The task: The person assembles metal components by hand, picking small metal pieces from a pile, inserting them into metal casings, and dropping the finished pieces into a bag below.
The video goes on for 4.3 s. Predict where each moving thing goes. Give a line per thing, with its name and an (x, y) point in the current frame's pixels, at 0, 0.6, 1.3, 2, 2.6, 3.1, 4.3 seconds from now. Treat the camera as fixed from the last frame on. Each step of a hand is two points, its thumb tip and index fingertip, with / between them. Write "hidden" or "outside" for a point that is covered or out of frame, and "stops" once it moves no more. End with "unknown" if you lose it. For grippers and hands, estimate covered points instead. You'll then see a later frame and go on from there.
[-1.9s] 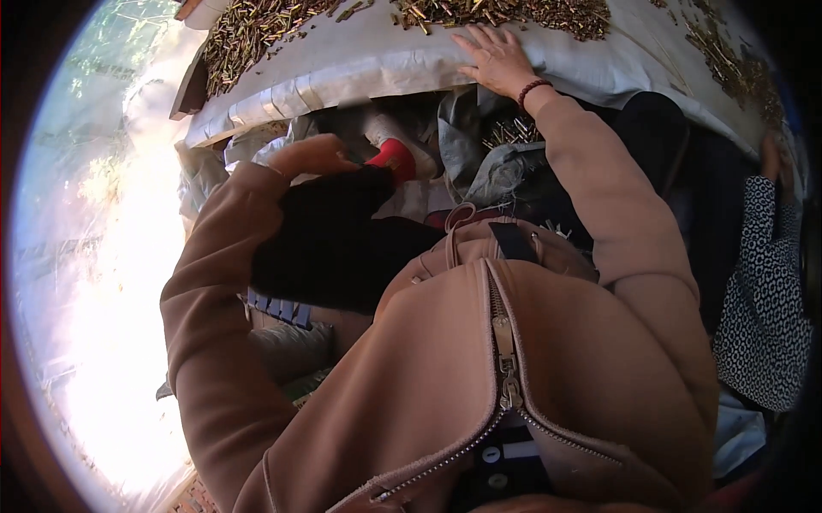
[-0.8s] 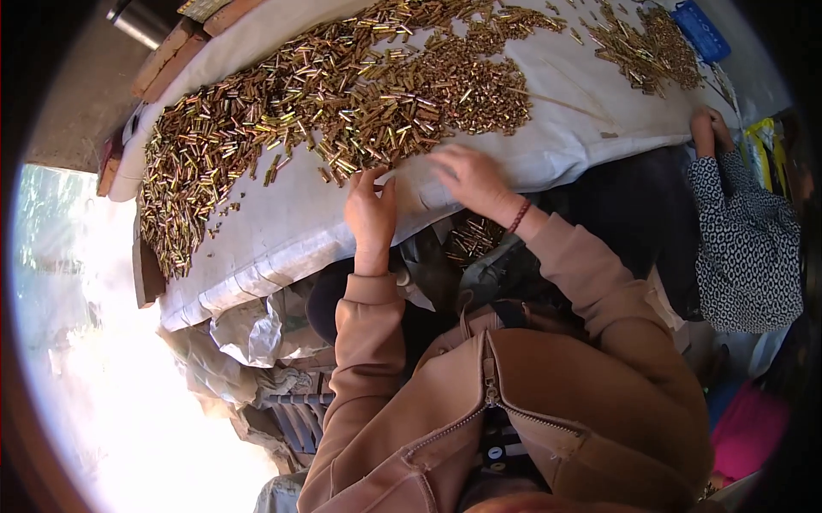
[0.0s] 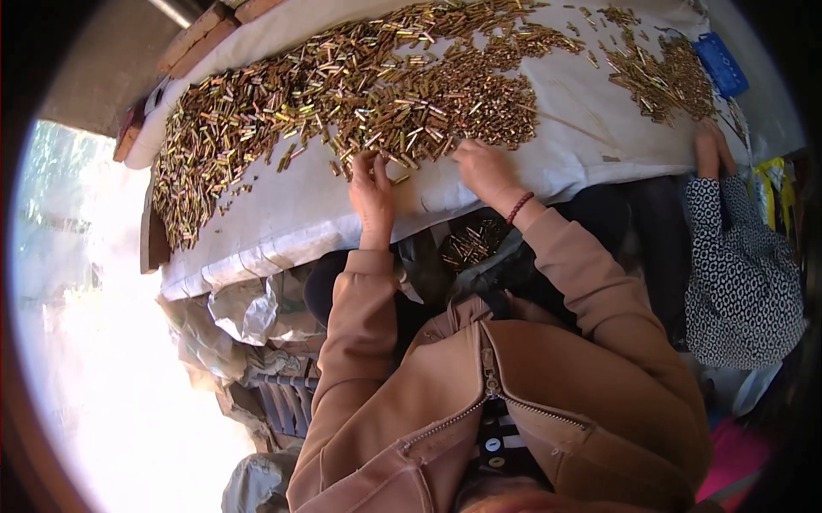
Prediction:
brass-colored metal casing: (370, 168) (414, 185) (435, 193) (448, 192) (460, 207) hidden hidden
left hand: (382, 159)/(379, 156) (412, 183)/(414, 175) (418, 190)/(427, 190) (437, 196)/(446, 189) (448, 208)/(457, 204) (396, 177)/(392, 174) (430, 179)/(434, 166)
right hand: (463, 161)/(459, 162) (460, 164)/(452, 163) (452, 182)/(447, 182) (460, 178)/(454, 181) (482, 171)/(475, 172) (512, 155)/(513, 152) (454, 163)/(450, 164)

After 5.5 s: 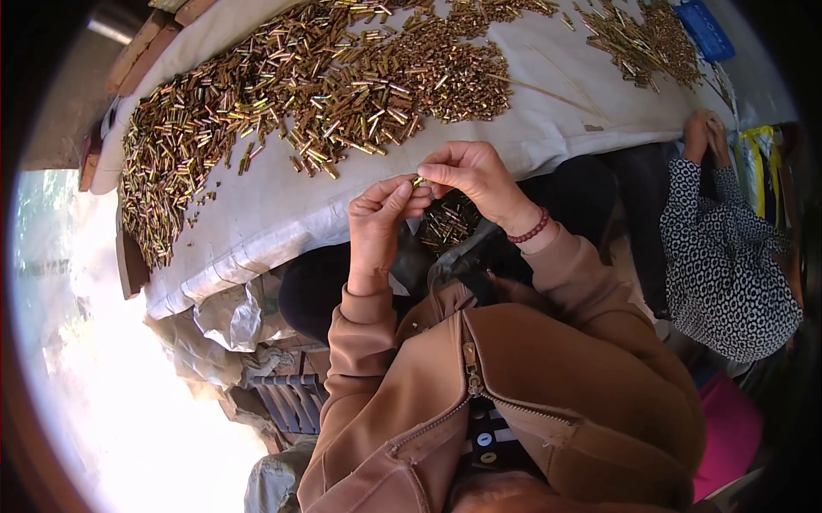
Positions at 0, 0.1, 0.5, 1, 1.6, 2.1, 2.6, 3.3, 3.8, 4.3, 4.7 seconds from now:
brass-colored metal casing: (417, 181) (417, 180) (424, 171) (423, 173) (426, 184) (408, 163) (411, 175) hidden hidden hidden hidden
left hand: (404, 185)/(414, 177) (406, 185)/(415, 176) (411, 177)/(420, 168) (409, 179)/(419, 169) (412, 188)/(424, 180) (397, 171)/(403, 161) (401, 183)/(407, 172) (364, 158)/(360, 153) (377, 166)/(369, 162) (377, 172)/(382, 166) (385, 171)/(388, 160)
right hand: (427, 170)/(425, 174) (428, 170)/(426, 174) (437, 159)/(431, 164) (435, 160)/(432, 165) (435, 170)/(422, 169) (491, 123)/(492, 116) (491, 124)/(492, 120) (458, 140)/(455, 135) (427, 158)/(424, 157) (414, 170)/(407, 169) (422, 159)/(417, 161)

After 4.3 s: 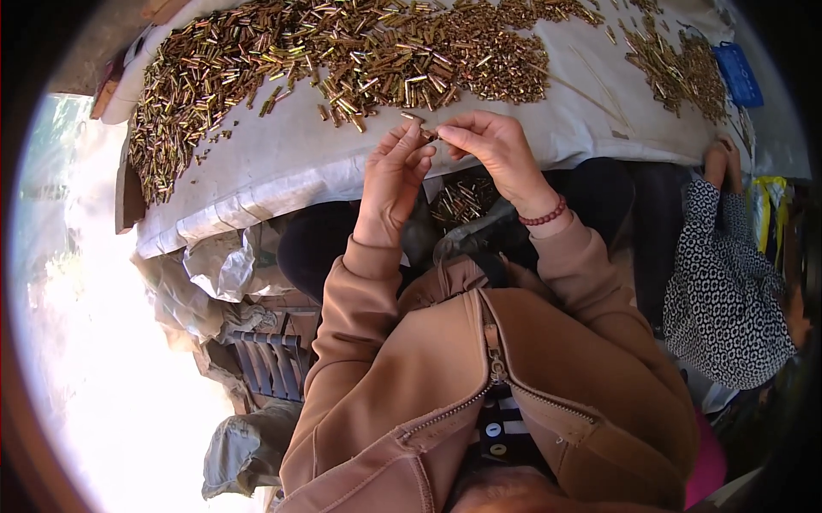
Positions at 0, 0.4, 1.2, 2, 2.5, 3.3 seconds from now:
brass-colored metal casing: (426, 133) (428, 141) (452, 133) (458, 140) (455, 156) (459, 159)
left hand: (410, 130)/(415, 126) (420, 128)/(424, 120) (439, 138)/(447, 133) (447, 142)/(454, 135) (441, 158)/(452, 153) (448, 158)/(454, 153)
right hand: (451, 131)/(443, 130) (462, 122)/(454, 123) (468, 120)/(460, 125) (471, 126)/(465, 131) (466, 143)/(458, 143) (470, 149)/(467, 149)

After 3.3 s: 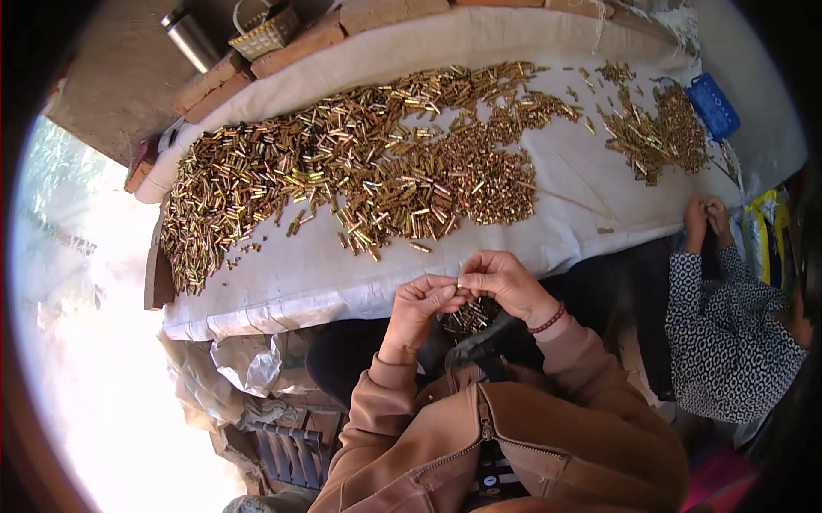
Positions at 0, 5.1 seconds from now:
right hand: (466, 277)/(464, 276) (718, 116)/(745, 107)

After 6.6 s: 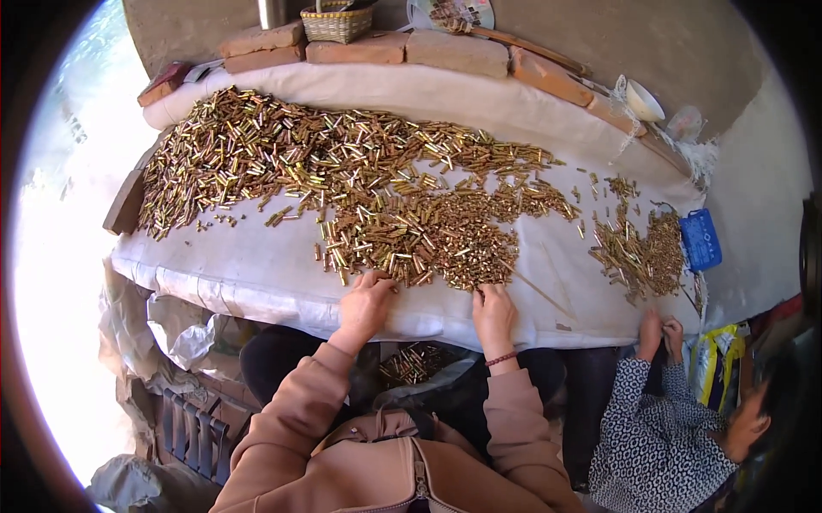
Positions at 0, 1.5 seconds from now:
left hand: (390, 293)/(393, 287) (384, 307)/(392, 306)
right hand: (476, 293)/(480, 288) (414, 316)/(410, 312)

